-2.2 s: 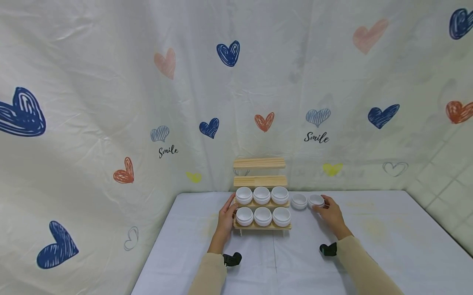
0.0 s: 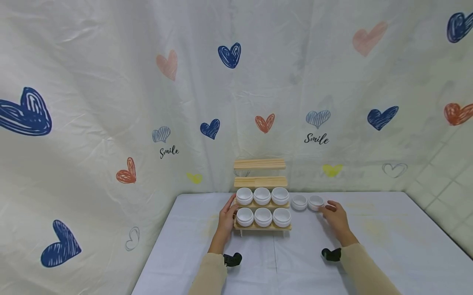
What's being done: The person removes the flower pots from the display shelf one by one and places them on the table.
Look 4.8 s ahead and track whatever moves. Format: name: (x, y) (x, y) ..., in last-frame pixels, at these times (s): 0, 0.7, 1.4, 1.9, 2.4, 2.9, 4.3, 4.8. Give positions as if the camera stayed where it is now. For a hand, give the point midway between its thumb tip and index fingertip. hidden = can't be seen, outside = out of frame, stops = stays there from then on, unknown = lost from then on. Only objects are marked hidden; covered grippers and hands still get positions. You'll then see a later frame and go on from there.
right hand: (332, 205) (324, 200) (304, 194) (294, 193) (289, 194) (287, 194) (293, 194) (295, 195)

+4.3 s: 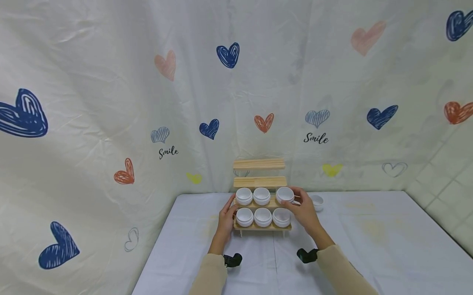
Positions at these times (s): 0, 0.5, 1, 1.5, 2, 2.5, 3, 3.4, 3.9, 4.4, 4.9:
small white ceramic flower pot: (285, 195) (287, 195) (289, 196) (294, 198) (298, 201) (299, 204) (302, 209) (302, 212) stops
right hand: (292, 194) (295, 195) (296, 196) (301, 197) (305, 200) (306, 204) (309, 210) (310, 213) stops

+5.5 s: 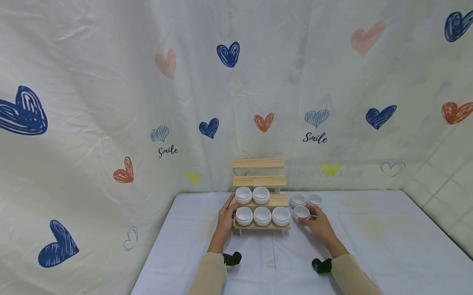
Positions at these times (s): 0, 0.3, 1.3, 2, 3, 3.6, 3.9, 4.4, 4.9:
right hand: (309, 214) (309, 214) (309, 214) (312, 213) (291, 195) (276, 194) (272, 193) stops

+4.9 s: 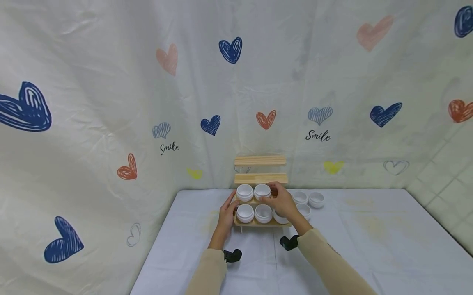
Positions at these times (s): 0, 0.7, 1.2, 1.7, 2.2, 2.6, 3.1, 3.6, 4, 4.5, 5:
small white ceramic flower pot: (262, 192) (263, 192) (264, 192) (265, 191) (268, 190) (273, 191) (281, 194) (287, 196) (293, 198) (298, 200) (302, 203)
right hand: (270, 192) (270, 192) (272, 192) (272, 191) (276, 190) (280, 192) (288, 194) (295, 196) (300, 198) (305, 199) (310, 203)

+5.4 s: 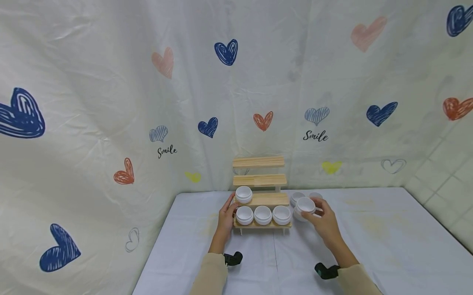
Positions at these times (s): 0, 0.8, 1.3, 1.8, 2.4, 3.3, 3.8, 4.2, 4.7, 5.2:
small white ceramic flower pot: (305, 206) (316, 209) (319, 211) stops
right hand: (313, 205) (324, 209) (327, 211) (329, 212) stops

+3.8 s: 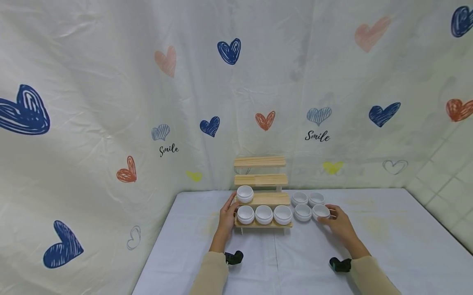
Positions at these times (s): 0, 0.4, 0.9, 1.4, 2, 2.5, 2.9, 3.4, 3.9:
right hand: (329, 213) (329, 213) (330, 213) (332, 213) (332, 201) (305, 190) (283, 188) (265, 189) (256, 192)

